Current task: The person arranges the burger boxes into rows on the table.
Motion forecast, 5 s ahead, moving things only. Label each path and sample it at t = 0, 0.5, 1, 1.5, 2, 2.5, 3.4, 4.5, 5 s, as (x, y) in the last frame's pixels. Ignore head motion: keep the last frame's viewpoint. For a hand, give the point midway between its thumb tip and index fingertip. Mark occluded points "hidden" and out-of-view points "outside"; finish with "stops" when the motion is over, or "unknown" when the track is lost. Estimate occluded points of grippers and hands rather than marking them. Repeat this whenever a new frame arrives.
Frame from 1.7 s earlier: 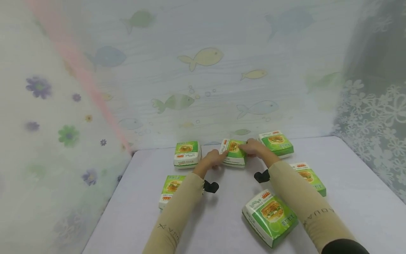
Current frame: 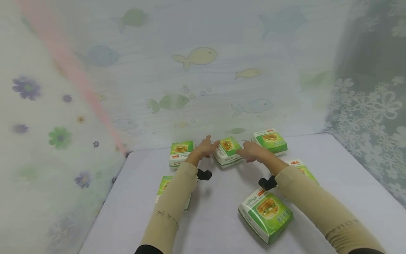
green and white burger box: (227, 152) (228, 152) (227, 153) (227, 152) (227, 152) (226, 152) (217, 151) stops
left hand: (213, 139) (216, 147) (214, 148) (216, 151) (216, 153) (215, 153) (208, 151) (201, 140) (210, 155)
right hand: (239, 149) (237, 148) (238, 145) (234, 154) (232, 154) (231, 159) (222, 158) (228, 156) (246, 165)

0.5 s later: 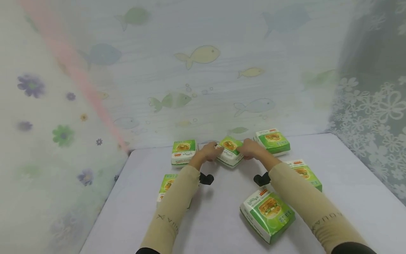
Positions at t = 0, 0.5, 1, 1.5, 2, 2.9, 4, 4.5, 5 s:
green and white burger box: (230, 152) (229, 152) (229, 152) (229, 151) (228, 151) (219, 150) stops
left hand: (218, 146) (216, 147) (218, 150) (218, 152) (217, 152) (210, 150) (203, 139) (212, 154) (233, 184)
right hand: (239, 147) (240, 144) (236, 153) (234, 153) (233, 158) (224, 158) (230, 156) (248, 165) (266, 187)

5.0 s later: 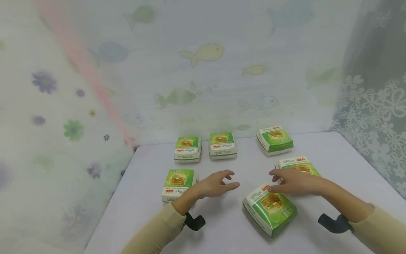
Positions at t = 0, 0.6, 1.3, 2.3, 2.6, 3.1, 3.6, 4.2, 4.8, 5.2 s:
green and white burger box: (270, 209) (269, 208) (264, 200) (265, 201) (265, 201) (263, 201) (263, 199) (263, 198) (254, 188) (245, 181)
left hand: (235, 179) (248, 193) (245, 190) (250, 193) (246, 186) (247, 189) (245, 194) (246, 196) (236, 180) (230, 173)
right hand: (268, 183) (272, 194) (263, 180) (266, 179) (272, 180) (275, 188) (270, 179) (274, 187) (265, 180) (256, 175)

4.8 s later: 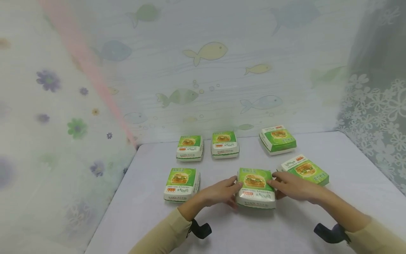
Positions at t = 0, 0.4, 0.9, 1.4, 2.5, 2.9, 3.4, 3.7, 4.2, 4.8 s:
green and white burger box: (256, 188) (247, 181) (238, 176) (232, 176) (228, 181) stops
left hand: (238, 180) (232, 172) (221, 167) (215, 169) (213, 174) (213, 176) (209, 171) (214, 165) (232, 156) (249, 144)
right hand: (267, 180) (258, 174) (248, 170) (241, 170) (236, 176) (239, 178) (243, 173) (246, 169) (263, 158) (278, 140)

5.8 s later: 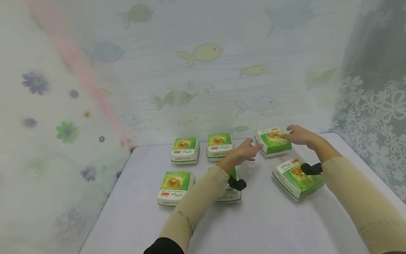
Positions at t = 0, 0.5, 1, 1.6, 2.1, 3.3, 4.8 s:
left hand: (256, 142) (260, 146) (267, 153) (255, 137) (255, 142) (264, 155) (259, 150)
right hand: (283, 133) (280, 134) (277, 134) (286, 138) (282, 139) (275, 139) (285, 140)

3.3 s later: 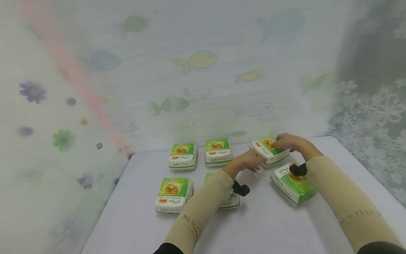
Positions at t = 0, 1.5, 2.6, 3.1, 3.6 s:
green and white burger box: (269, 150) (269, 151) (257, 148) stops
left hand: (262, 159) (257, 154) (247, 152) (244, 150) (245, 147)
right hand: (273, 143) (282, 143) (264, 146) (266, 144) (276, 145)

